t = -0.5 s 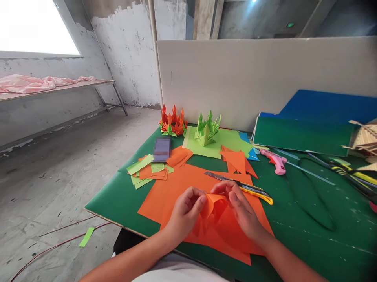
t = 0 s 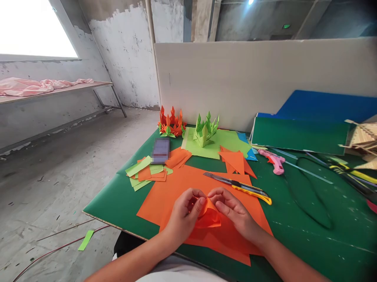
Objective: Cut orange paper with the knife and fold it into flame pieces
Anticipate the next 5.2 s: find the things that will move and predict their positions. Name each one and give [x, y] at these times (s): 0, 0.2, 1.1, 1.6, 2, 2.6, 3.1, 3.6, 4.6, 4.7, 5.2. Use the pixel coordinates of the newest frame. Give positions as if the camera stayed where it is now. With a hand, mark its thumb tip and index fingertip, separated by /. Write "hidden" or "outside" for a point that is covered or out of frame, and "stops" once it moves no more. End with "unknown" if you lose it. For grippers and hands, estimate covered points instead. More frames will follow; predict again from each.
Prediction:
folded orange paper piece: [209, 214] [209, 215] [212, 212] [207, 201] [205, 200] [208, 200] [205, 201] [204, 202] [206, 208] stops
left hand: [205, 197]/[204, 202] [205, 198]/[203, 201] [214, 211]/[206, 196] [208, 203]/[200, 190] [213, 211]/[196, 186] [212, 209]/[202, 194] [212, 208]/[204, 197] [209, 206]/[204, 202] [211, 212]/[206, 204] [210, 210]/[205, 202] [210, 211]/[204, 209]
right hand: [216, 202]/[210, 199] [215, 204]/[209, 200] [214, 201]/[217, 201] [214, 198]/[214, 184] [215, 207]/[215, 196] [218, 211]/[212, 209] [223, 213]/[209, 210] [222, 214]/[212, 211] [216, 217]/[215, 222] [215, 215]/[214, 220] [216, 215]/[213, 219]

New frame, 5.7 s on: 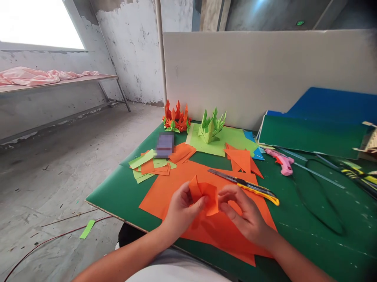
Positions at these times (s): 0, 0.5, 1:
left hand: [211, 197]/[203, 195] [219, 214]/[206, 191] [217, 220]/[205, 196]
right hand: [223, 205]/[220, 199] [216, 206]/[216, 209] [215, 208]/[216, 211]

